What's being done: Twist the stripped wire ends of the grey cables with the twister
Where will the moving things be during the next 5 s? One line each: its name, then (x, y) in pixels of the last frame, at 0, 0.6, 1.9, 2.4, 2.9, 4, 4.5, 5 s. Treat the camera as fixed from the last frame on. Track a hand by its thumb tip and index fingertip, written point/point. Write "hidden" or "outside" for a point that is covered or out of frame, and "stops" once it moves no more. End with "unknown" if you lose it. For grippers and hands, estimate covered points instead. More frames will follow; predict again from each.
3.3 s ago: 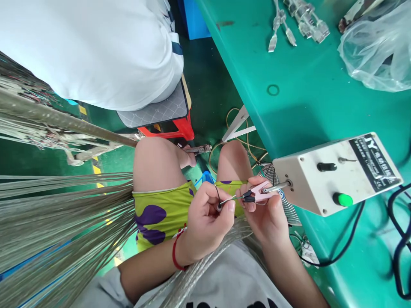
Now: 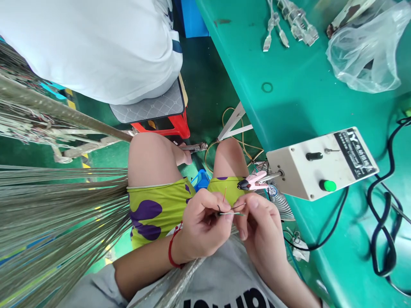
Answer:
grey cable with stripped wire ends: (222, 213) (219, 192) (223, 186) (224, 185) (208, 188) (226, 231) (220, 221) (214, 199)
left hand: (232, 211)/(226, 216) (227, 189)/(220, 195) (232, 184)/(226, 189) (231, 183)/(221, 190) (219, 186)/(206, 193) (236, 243)/(231, 235) (234, 222)/(227, 222) (223, 197)/(219, 203)
right hand: (247, 192)/(234, 207) (269, 175)/(240, 192) (273, 170)/(241, 169) (290, 223)/(280, 204) unknown

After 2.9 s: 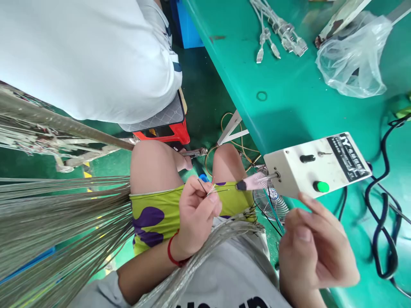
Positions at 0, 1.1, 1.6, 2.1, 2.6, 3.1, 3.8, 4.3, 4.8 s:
grey cable with stripped wire ends: (209, 193) (228, 236) (221, 226) (215, 204) (215, 190) (222, 190) (225, 192) (223, 191) (215, 203)
left hand: (219, 191)/(207, 198) (237, 247)/(233, 240) (235, 226)/(229, 226) (224, 202)/(220, 208) (223, 186)/(219, 194) (230, 187)/(224, 193) (231, 189)/(227, 195) (227, 190)/(223, 195) (222, 201)/(217, 206)

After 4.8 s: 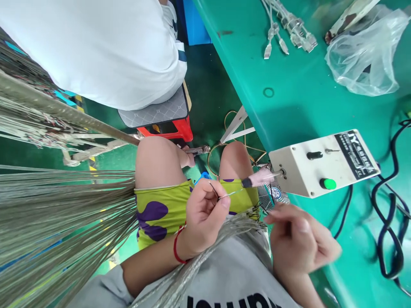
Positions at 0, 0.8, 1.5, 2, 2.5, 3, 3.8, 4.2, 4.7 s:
grey cable with stripped wire ends: (221, 198) (223, 185) (227, 187) (228, 186) (221, 200) (234, 215) (220, 188) (220, 188) (226, 189)
left hand: (228, 196)/(222, 200) (232, 183)/(225, 189) (236, 184)/(229, 191) (235, 184)/(226, 190) (231, 198)/(221, 204) (244, 217)/(243, 220) (228, 186)/(228, 189) (228, 187)/(227, 188) (233, 189)/(233, 189)
right hand: (290, 221)/(264, 213) (277, 171)/(253, 163) (275, 187)/(243, 179) unknown

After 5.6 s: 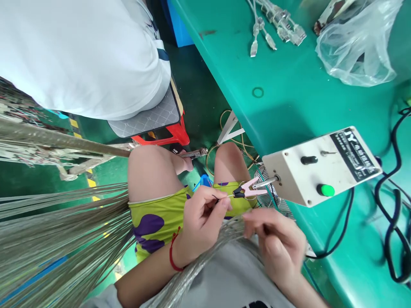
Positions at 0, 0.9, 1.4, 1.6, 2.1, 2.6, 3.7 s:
grey cable with stripped wire ends: (220, 198) (210, 210) (214, 207) (215, 202) (221, 200) (218, 200) (221, 240)
left hand: (228, 198)/(227, 201) (219, 207)/(218, 210) (222, 206)/(223, 207) (224, 203)/(223, 203) (230, 200)/(230, 200) (225, 198)/(227, 201) (220, 250)/(213, 253)
right hand: (269, 237)/(246, 218) (276, 229)/(262, 223) (261, 186)/(240, 172) (263, 183)/(239, 175) (260, 186)/(236, 186) (311, 214)/(321, 188) (219, 236)/(217, 235)

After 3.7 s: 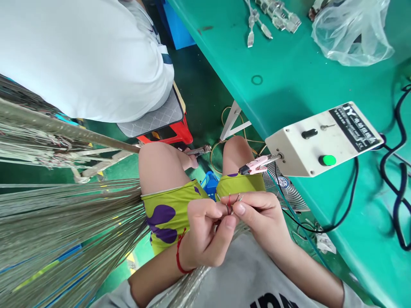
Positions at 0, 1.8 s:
grey cable with stripped wire ends: (230, 209) (204, 219)
bundle of grey cables: (193, 283) (191, 256)
left hand: (230, 221)/(224, 219) (223, 191)/(221, 195)
right hand: (228, 204)/(226, 204) (216, 237)/(209, 215)

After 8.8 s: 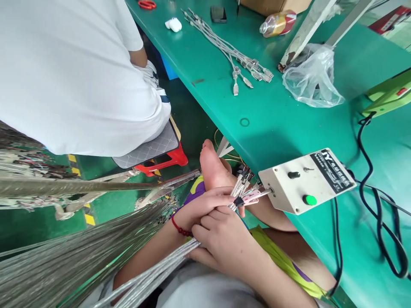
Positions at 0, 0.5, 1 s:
bundle of grey cables: (180, 255) (198, 236) (205, 228)
right hand: (182, 253)/(196, 237) (213, 214)/(201, 204) (234, 203)/(225, 197)

